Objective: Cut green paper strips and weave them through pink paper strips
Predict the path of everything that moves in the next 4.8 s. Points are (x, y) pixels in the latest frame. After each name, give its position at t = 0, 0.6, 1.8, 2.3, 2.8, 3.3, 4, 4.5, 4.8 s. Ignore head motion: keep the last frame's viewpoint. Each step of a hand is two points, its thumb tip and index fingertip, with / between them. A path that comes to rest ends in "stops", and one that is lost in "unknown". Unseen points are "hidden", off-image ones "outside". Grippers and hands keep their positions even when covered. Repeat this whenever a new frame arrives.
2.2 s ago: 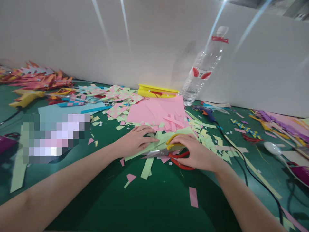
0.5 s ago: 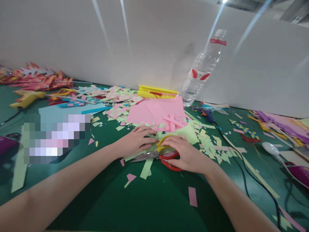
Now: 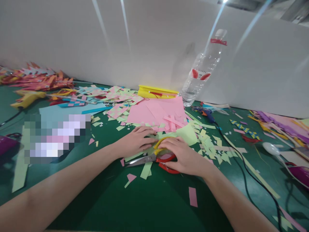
red and yellow scissors: (156, 157) (189, 127) (184, 130) (205, 125) (206, 128) (209, 132) stops
green paper strip: (138, 154) (141, 150) (149, 137) (146, 133) (140, 127) (161, 138) (156, 145) (152, 134) (156, 135)
left hand: (151, 145)/(157, 145) (146, 140)/(153, 136) (145, 140)/(146, 139) (141, 130)/(140, 131) (142, 123)/(139, 124) (159, 138)/(157, 135) (157, 136)/(155, 133) (149, 136)/(151, 136) (153, 137)/(152, 137)
right hand: (165, 162)/(157, 151) (191, 135)/(190, 124) (185, 134)/(188, 126) (205, 127)/(212, 120) (198, 126)/(204, 114) (164, 125)/(164, 139) (164, 139)/(152, 125) (159, 139)/(164, 123) (163, 133)/(162, 132)

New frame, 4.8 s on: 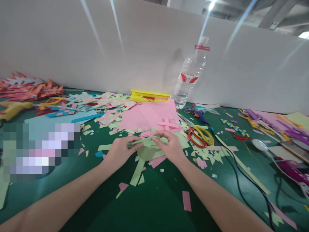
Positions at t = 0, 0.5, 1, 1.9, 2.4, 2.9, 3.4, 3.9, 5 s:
green paper strip: (146, 141) (145, 138) (147, 137) (147, 136) (157, 123) (166, 121) stops
green paper strip: (151, 142) (151, 142) (151, 142) (151, 142) (151, 142) (148, 142) (148, 138) (151, 120) (148, 140)
left hand: (144, 143)/(143, 143) (143, 140)/(143, 143) (141, 139)/(142, 140) (138, 136)/(140, 136) (139, 136)/(139, 126) (141, 145)/(145, 141) (138, 140)/(141, 138) (142, 142)/(144, 142) (144, 142)/(144, 146)
right hand: (154, 138)/(153, 137) (154, 137)/(156, 136) (155, 138)/(153, 136) (156, 137)/(155, 137) (167, 126)/(167, 127) (155, 143)/(152, 138) (159, 139)/(155, 136) (156, 141)/(152, 140) (153, 140)/(156, 142)

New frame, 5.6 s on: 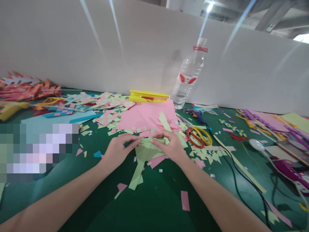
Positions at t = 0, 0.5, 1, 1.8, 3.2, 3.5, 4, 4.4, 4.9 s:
green paper sheet: (154, 150) (154, 150) (154, 150) (152, 145) (152, 155) (154, 153) (150, 146) (159, 142) (158, 143)
green paper strip: (146, 139) (146, 135) (154, 128) (168, 121) stops
green paper strip: (139, 169) (139, 169) (139, 169) (143, 147) (136, 174) (136, 173) (131, 163) (132, 163) (134, 144)
left hand: (140, 140)/(142, 142) (135, 135)/(136, 135) (132, 131)/(132, 126) (139, 152)/(148, 148) (141, 149)/(145, 146) (145, 156)/(148, 145) (139, 148)/(139, 141) (141, 146)/(138, 139) (138, 143)/(137, 137)
right hand: (151, 141)/(153, 140) (155, 135)/(155, 135) (164, 129)/(166, 124) (157, 140)/(152, 134) (157, 140)/(153, 137) (158, 138)/(160, 133) (150, 147)/(146, 144) (144, 155)/(140, 148) (145, 155)/(140, 147)

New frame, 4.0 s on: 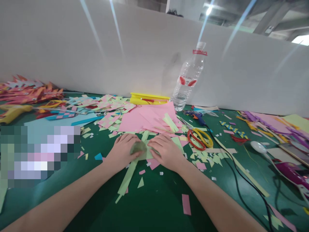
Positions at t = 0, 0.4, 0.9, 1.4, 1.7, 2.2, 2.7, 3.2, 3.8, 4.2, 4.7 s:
green paper sheet: (151, 149) (160, 144) (159, 146) (158, 146) (156, 146) (155, 147) (156, 146) (152, 148) stops
green paper strip: (132, 166) (133, 166) (135, 146) (141, 142) (141, 141) (142, 142) (130, 146) (143, 137) (136, 145) (140, 145) (145, 141)
green paper strip: hidden hidden hidden (125, 155) (127, 148) (133, 139) (121, 160) (139, 157) stops
left hand: (140, 151)/(140, 143) (141, 149)/(139, 142) (139, 146)/(138, 139) (135, 141)/(135, 136) (134, 141)/(135, 138) (134, 141)/(136, 135) (135, 139)/(135, 141) (139, 140)/(137, 136) (138, 136)/(142, 140) (141, 138)/(145, 138) (141, 143)/(141, 133)
right hand: (150, 150)/(147, 146) (145, 158)/(141, 150) (146, 157)/(141, 149) (145, 158)/(140, 148) (145, 159)/(140, 149) (143, 159)/(139, 150) (143, 158)/(138, 147) (152, 142)/(152, 128) (142, 160)/(136, 141) (142, 162)/(143, 137) (150, 146)/(152, 128)

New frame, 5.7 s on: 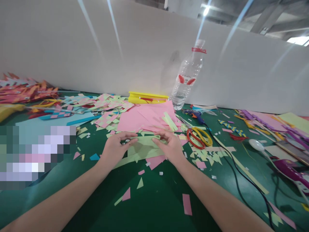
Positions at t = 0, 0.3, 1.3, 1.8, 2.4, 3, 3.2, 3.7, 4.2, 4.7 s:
green paper strip: (138, 157) (138, 157) (138, 157) (143, 155) (148, 152) (147, 144) (148, 143) (145, 131) (141, 143) (145, 145)
left hand: (138, 138)/(136, 137) (137, 136)/(135, 137) (136, 137)/(135, 132) (147, 159)/(146, 151) (147, 156)/(144, 160) (139, 151)/(143, 156) (142, 149)/(144, 153) (135, 140)/(139, 131) (145, 149)/(147, 132) (144, 146)/(142, 144)
right hand: (154, 139)/(154, 136) (155, 136)/(155, 137) (158, 135)/(156, 134) (160, 135)/(157, 132) (159, 137)/(156, 130) (159, 138)/(155, 133) (163, 140)/(157, 136) (151, 150)/(141, 138) (152, 148)/(141, 142) (150, 145)/(146, 146)

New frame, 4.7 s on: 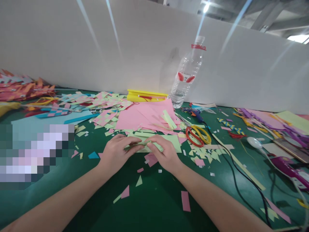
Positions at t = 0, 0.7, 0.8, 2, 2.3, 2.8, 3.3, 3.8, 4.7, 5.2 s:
left hand: (143, 144)/(140, 142) (141, 140)/(137, 142) (141, 140)/(137, 141) (138, 137)/(135, 138) (138, 138)/(134, 139) (139, 138)/(134, 139) (136, 136)/(135, 138) (134, 134)/(133, 136) stops
right hand: (149, 143)/(144, 144) (149, 141)/(150, 137) (152, 138)/(151, 137) (153, 135)/(150, 135) (154, 135)/(149, 135) (154, 135)/(148, 134) (154, 135)/(150, 134) (155, 134)/(153, 134) stops

